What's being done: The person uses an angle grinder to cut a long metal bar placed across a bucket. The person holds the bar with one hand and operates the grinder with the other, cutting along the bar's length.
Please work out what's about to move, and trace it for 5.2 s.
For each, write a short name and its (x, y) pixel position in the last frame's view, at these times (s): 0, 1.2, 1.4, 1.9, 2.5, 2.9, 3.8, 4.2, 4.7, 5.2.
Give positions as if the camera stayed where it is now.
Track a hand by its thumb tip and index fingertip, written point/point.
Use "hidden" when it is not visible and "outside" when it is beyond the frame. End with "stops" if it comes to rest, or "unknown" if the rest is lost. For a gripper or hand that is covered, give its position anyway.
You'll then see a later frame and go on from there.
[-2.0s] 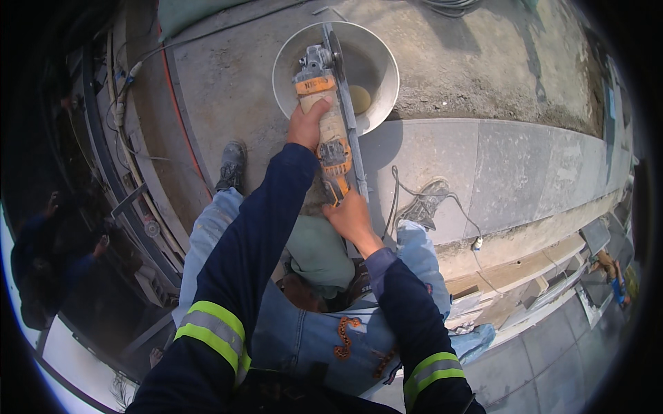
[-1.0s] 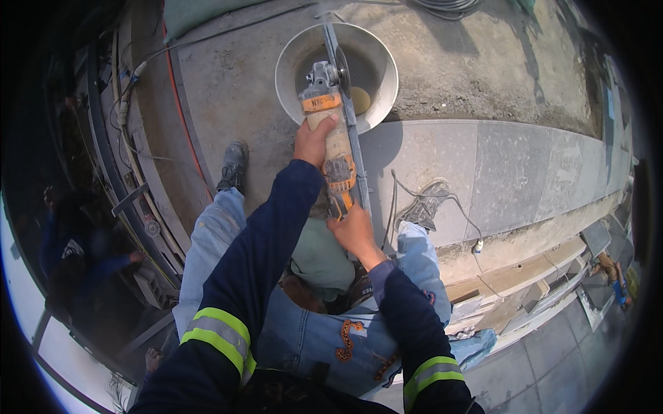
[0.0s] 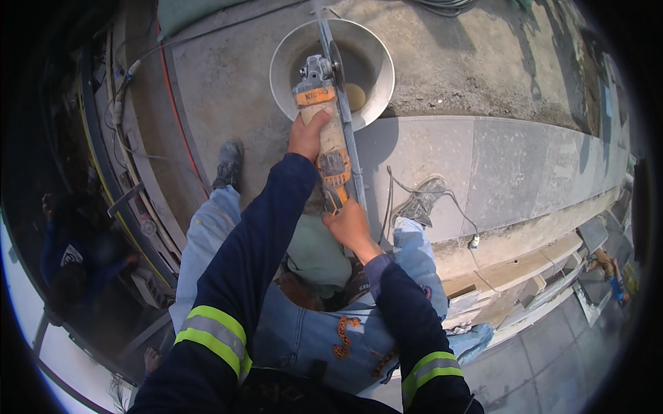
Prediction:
orange and grey angle grinder: (324, 129) (322, 115) (321, 112) (320, 104) (322, 112) (325, 125) (328, 139) (329, 141) (327, 136) (326, 129)
left hand: (325, 109)/(325, 106) (324, 95)/(324, 92) (322, 91)/(323, 90) (320, 85)/(322, 84) (322, 92)/(324, 90) (325, 103)/(324, 101) (331, 123)/(330, 117) (332, 125)/(330, 118) (326, 116)/(327, 114) (327, 107)/(326, 104)
right hand: (327, 214)/(340, 198) (324, 201)/(336, 190) (323, 197)/(335, 186) (322, 192)/(335, 180) (322, 197)/(336, 185) (325, 208)/(339, 191) (328, 221)/(340, 204) (329, 222)/(343, 205) (327, 217)/(339, 204) (326, 211)/(338, 195)

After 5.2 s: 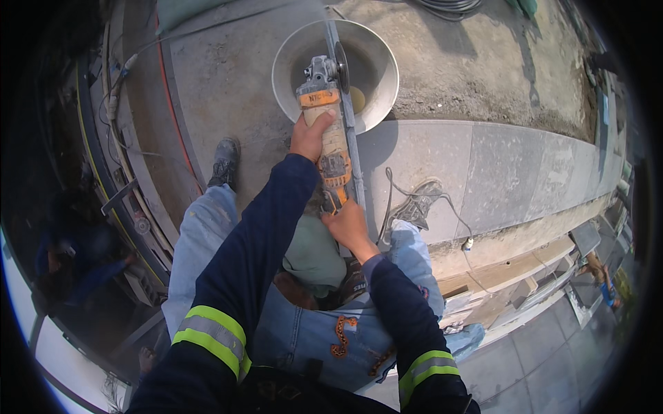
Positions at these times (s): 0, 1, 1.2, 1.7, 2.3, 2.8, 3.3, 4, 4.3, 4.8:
orange and grey angle grinder: (327, 131) (324, 116) (324, 113) (325, 123) (331, 140) (330, 147) (332, 156) (331, 150) (329, 147) (327, 142)
left hand: (329, 110)/(328, 106) (326, 96)/(326, 92) (327, 94)/(326, 91) (329, 101)/(328, 97) (334, 124)/(331, 118) (334, 131)/(331, 123) (336, 140)/(332, 131) (334, 134)/(331, 125) (333, 131)/(330, 124) (331, 126)/(329, 120)
right hand: (324, 214)/(337, 198) (323, 201)/(333, 193) (323, 199)/(333, 191) (324, 206)/(335, 192) (326, 220)/(340, 205) (327, 225)/(339, 209) (327, 232)/(341, 215) (328, 228)/(339, 213) (328, 227)/(341, 211) (326, 223)/(339, 207)

